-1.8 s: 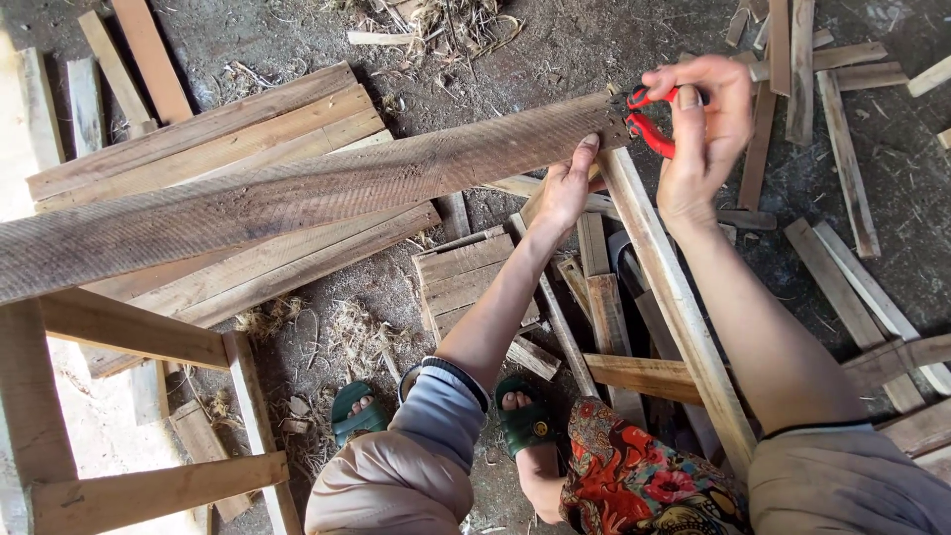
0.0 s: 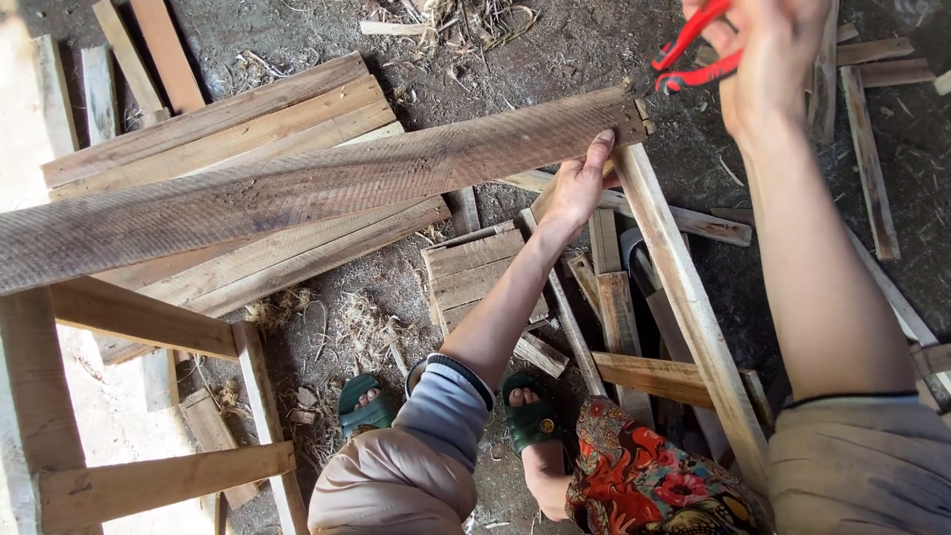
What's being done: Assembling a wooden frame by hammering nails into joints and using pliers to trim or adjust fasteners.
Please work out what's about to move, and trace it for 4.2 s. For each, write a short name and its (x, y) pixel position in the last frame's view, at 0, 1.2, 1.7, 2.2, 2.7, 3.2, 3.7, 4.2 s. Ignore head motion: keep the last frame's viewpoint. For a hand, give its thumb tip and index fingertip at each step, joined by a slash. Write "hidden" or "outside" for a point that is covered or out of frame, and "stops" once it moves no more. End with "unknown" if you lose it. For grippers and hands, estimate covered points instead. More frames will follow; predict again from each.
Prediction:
red and black pliers: (687, 56) (680, 58) (688, 70) (695, 83) (703, 95) (692, 65) (689, 58) (685, 51)
left hand: (607, 136)/(618, 147) (603, 139)/(612, 159) (606, 137)/(616, 153) (606, 139)/(615, 146) (606, 140)/(613, 187) (600, 139)/(612, 170) (600, 138)/(613, 177) (604, 140)/(614, 156)

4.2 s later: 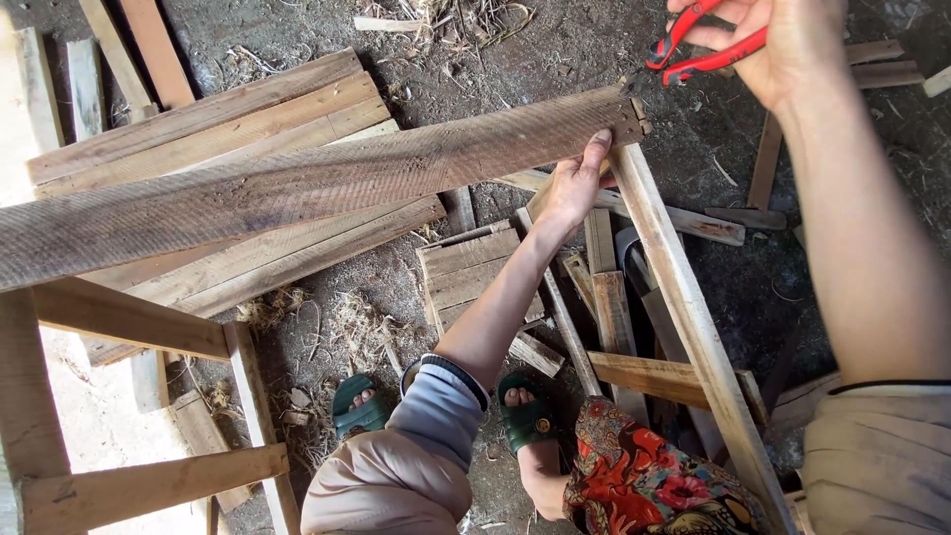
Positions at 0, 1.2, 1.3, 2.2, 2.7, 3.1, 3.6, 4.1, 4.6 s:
red and black pliers: (689, 48) (698, 114) (698, 123) (689, 131) (644, 125) (636, 133) (636, 122) (698, 96) (701, 123)
left hand: (605, 137)/(614, 154) (609, 137)/(613, 164) (608, 137)/(613, 175) (610, 134)/(623, 171) (612, 134)/(620, 149) (615, 132)/(628, 160) (612, 133)/(626, 175) (607, 133)/(620, 160) (604, 139)/(616, 148)
right hand: outside (732, 126)/(686, 76) (715, 135)/(695, 108) (660, 121)/(678, 137) (636, 178)/(664, 120) (616, 180)/(655, 132) (621, 175)/(665, 126) (687, 114)/(704, 122) (745, 162)/(722, 99)

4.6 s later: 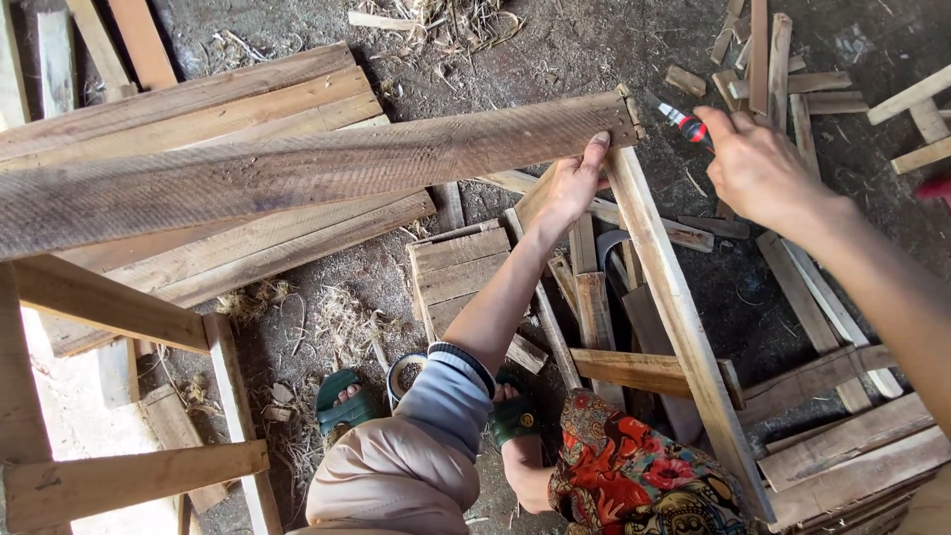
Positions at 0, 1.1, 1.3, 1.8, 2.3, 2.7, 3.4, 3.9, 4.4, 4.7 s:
red and black pliers: (688, 125) (637, 130) (639, 131) (632, 125) (642, 125) (632, 125) (628, 125) (628, 128) (668, 123) (670, 135)
left hand: (602, 136)/(608, 148) (600, 143)/(600, 149) (599, 143)/(599, 153) (602, 138)/(606, 162) (604, 143)/(602, 155) (602, 142)/(602, 152) (606, 140)/(611, 182) (608, 141)/(613, 168) (604, 142)/(603, 168) (607, 144)/(605, 163)
right hand: (727, 161)/(706, 104) (649, 168)/(660, 126) (647, 169)/(658, 120) (649, 155)/(658, 102) (639, 166)/(646, 123) (629, 171)/(645, 129) (620, 173)/(650, 117) (625, 178)/(650, 118) (668, 159)/(675, 99) (671, 162)/(680, 94)

